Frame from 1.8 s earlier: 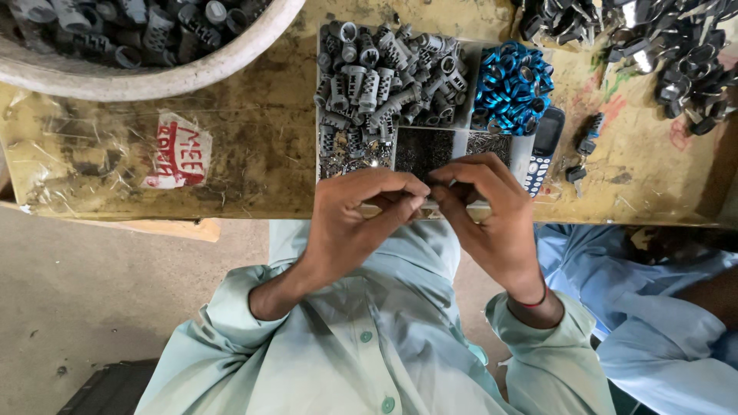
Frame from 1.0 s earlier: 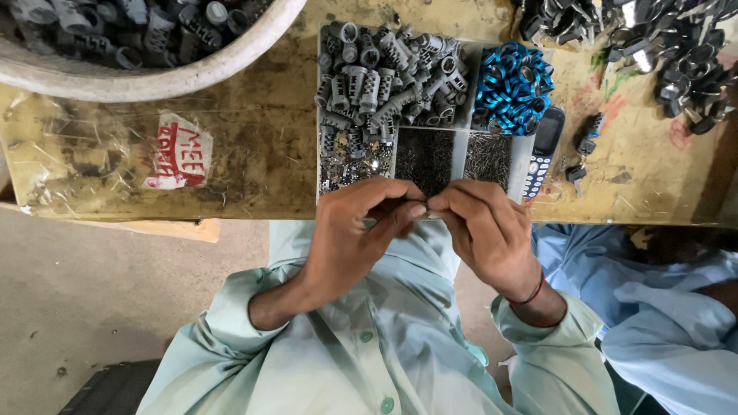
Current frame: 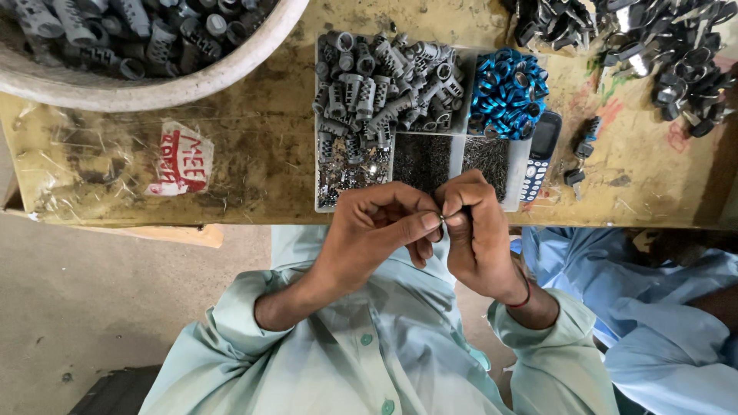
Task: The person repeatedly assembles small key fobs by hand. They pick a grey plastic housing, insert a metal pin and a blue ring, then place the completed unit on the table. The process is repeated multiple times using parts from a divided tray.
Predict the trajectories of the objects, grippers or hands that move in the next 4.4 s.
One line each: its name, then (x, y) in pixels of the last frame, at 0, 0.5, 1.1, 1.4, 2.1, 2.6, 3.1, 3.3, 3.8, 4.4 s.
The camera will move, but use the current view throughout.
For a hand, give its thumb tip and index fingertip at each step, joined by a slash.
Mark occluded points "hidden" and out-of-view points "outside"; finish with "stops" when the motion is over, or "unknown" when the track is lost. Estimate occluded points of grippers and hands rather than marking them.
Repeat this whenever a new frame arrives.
small metal plate: (441, 217) (434, 215) (427, 206) (432, 210) (431, 204) (431, 200) (422, 203) (420, 205) (426, 210) (426, 209)
left hand: (425, 217)/(432, 219) (421, 214)/(428, 212) (418, 211)/(421, 194) (421, 213)/(429, 195) (416, 206)/(420, 199) (421, 204)/(429, 200) (411, 204)/(419, 199) (410, 206)/(417, 201) (414, 213)/(419, 210) (412, 208)/(421, 206)
right hand: (448, 209)/(451, 206) (446, 204)/(450, 198) (441, 207)/(437, 208) (441, 207)/(435, 207) (483, 186)/(488, 179) (437, 206)/(452, 200) (430, 212)/(443, 204) (433, 213)/(439, 205) (435, 205)/(444, 201) (432, 215)/(442, 209)

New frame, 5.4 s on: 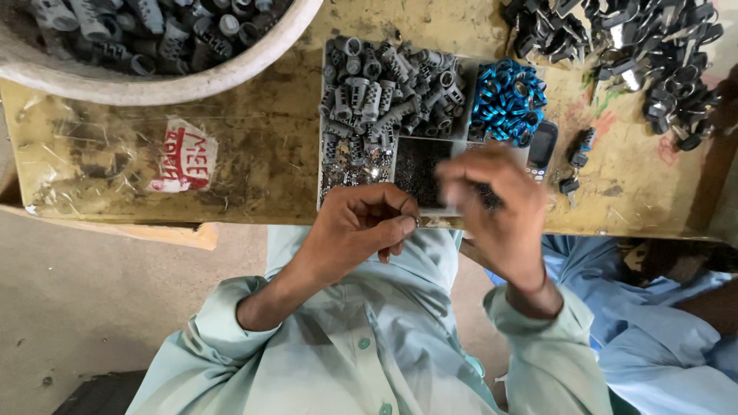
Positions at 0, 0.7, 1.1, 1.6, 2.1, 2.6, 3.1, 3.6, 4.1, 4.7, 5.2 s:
grey slotted lock housing: hidden (446, 212) (429, 218) (431, 220) (436, 224) (437, 232) (438, 239) (439, 247) (440, 255) (431, 266) (419, 271)
blue ring cap: hidden hidden hidden hidden hidden hidden (497, 170) (435, 239) (472, 251) (461, 232) (431, 179)
left hand: (408, 225)/(414, 221) (416, 229)/(422, 227) (414, 224)/(406, 223) (427, 232)/(427, 208) (427, 229)/(433, 215) (429, 236)/(433, 219) (432, 243)/(434, 221) (430, 250)/(428, 233) (429, 269)/(434, 246) (422, 270)/(431, 254) (401, 296)/(407, 295)
right hand: (453, 175)/(450, 166) (442, 223)/(446, 197) (443, 215)/(429, 202) (429, 233)/(439, 200) (494, 106)/(503, 101) (502, 99)/(505, 94) (508, 176)/(501, 152) (447, 242)/(449, 229) (480, 251)/(485, 235) (469, 229)/(468, 214) (437, 199)/(440, 187)

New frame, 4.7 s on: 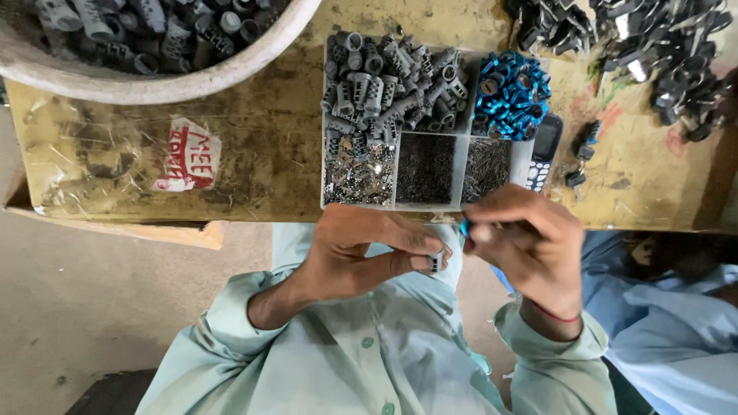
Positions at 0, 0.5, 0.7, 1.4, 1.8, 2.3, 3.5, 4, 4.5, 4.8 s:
grey slotted lock housing: (435, 263) (422, 268) (417, 270) hidden hidden hidden hidden hidden hidden hidden
blue ring cap: (465, 228) (434, 176) (460, 215) (460, 210) (444, 237) (432, 259) (437, 248) (434, 240) (434, 229) (431, 230)
black keys on a ring with lock cylinder: (585, 152) (585, 152) (585, 152) (585, 152) (585, 152) (585, 152) (595, 195) (467, 217) (462, 221) (437, 210)
left hand: (425, 267)/(434, 250) (404, 293)/(411, 292) (407, 270)/(415, 258) (405, 243)/(427, 236) (416, 257)/(428, 243) (404, 276)/(417, 266) (432, 256)/(438, 231) (430, 251)/(433, 227) (429, 241)/(431, 215) (424, 237)/(432, 221)
right hand: (473, 226)/(471, 210) (439, 196)/(442, 184) (461, 216)/(465, 193) (468, 213)/(460, 197) (459, 249)/(444, 224) (444, 262)/(446, 254) (576, 208)/(590, 198) (446, 242)/(480, 229) (449, 234)/(479, 223) (422, 261)/(445, 208)

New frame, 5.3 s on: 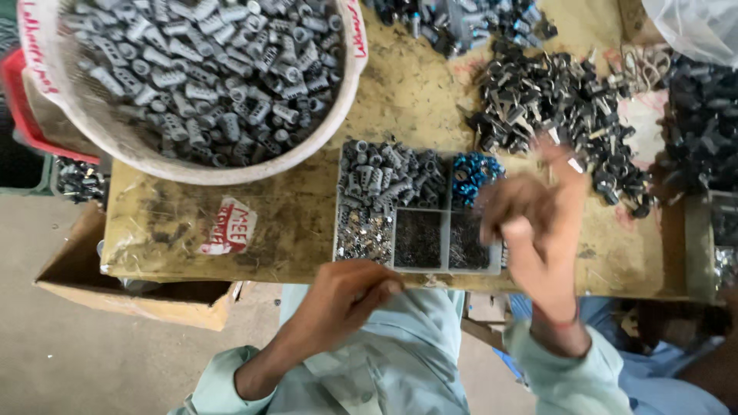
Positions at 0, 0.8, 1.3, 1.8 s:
left hand: (390, 287)/(392, 283) (362, 254)/(355, 246) (371, 263)/(376, 253) (407, 277)/(412, 261)
right hand: (482, 226)/(493, 194) (423, 254)/(421, 241) (415, 258)/(419, 250) (427, 277)/(429, 266)

